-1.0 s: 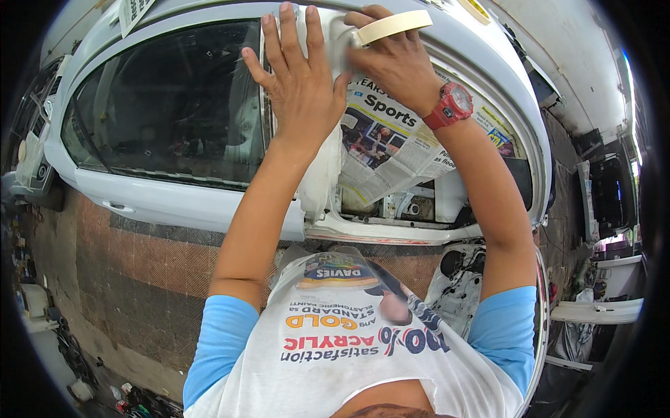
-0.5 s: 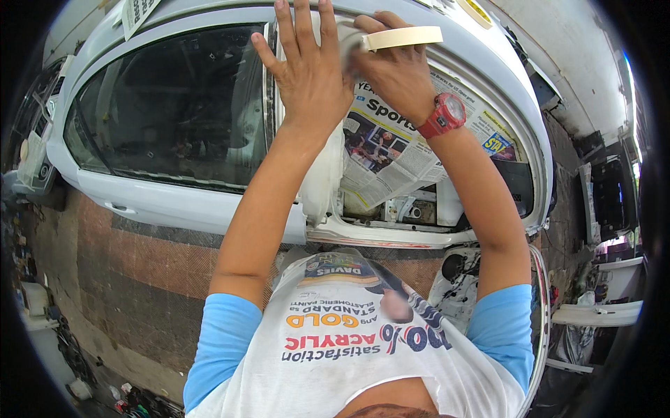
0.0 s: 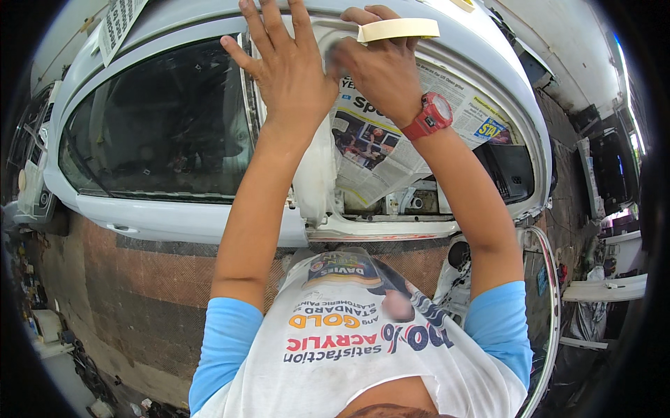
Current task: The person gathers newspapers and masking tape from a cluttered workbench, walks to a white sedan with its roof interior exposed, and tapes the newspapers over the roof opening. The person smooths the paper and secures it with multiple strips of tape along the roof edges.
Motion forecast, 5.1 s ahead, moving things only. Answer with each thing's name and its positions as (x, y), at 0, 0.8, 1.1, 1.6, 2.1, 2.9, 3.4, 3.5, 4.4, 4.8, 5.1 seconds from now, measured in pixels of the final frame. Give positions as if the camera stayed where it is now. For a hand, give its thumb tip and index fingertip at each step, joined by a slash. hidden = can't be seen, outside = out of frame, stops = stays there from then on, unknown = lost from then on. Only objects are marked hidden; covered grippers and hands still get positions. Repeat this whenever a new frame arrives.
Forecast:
cream masking tape roll: (399, 30) (398, 34) (414, 39) (416, 51) (424, 60) (420, 64) (426, 100) (406, 94) (400, 85) (384, 75) (374, 83)
left hand: (334, 58)/outside (328, 51)/outside (328, 49)/outside (331, 44)/outside (329, 46)/outside (334, 40)/outside (333, 82)/(341, 43) (329, 101)/(337, 72) (316, 90)/(318, 56) (262, 66)/(268, 40) (227, 116)/(228, 100)
right hand: (345, 61)/(345, 52) (339, 53)/(345, 48) (341, 48)/(351, 40) (347, 48)/(354, 43) (353, 50)/(362, 48) (347, 46)/(359, 47) (361, 79)/(365, 62) (355, 87)/(352, 61) (353, 79)/(345, 46) (337, 81)/(326, 52) (329, 90)/(320, 67)

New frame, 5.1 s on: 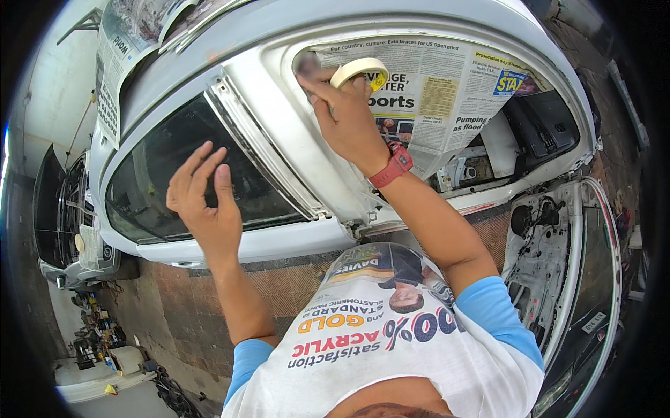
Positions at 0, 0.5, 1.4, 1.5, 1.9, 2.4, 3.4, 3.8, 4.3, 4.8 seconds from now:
cream masking tape roll: (360, 77) (366, 88) (465, 237) (487, 237) (528, 240) (531, 245) (478, 214) (460, 205) (387, 103) hidden
loose curled newspaper sheet: (128, 37) (128, 37) (128, 37) (128, 37) (128, 37) (128, 37) (128, 37) (149, 11) (121, 14) (97, 11)
left hand: (225, 166)/(221, 151) (277, 166)/(275, 151) (404, 85)/(407, 74) (394, 55)/(398, 47) (373, 33)/(383, 28) (361, 33)/(378, 29) (384, 108)/(378, 84) (126, 75)/(126, 34) unknown
right hand: (318, 101)/(300, 82) (328, 110)/(314, 93) (458, 249)/(466, 219) (480, 248)/(487, 220) (523, 247)/(529, 225) (526, 250)/(531, 232) (474, 227)/(479, 195) (452, 217)/(460, 188) (372, 133)/(355, 92) unknown

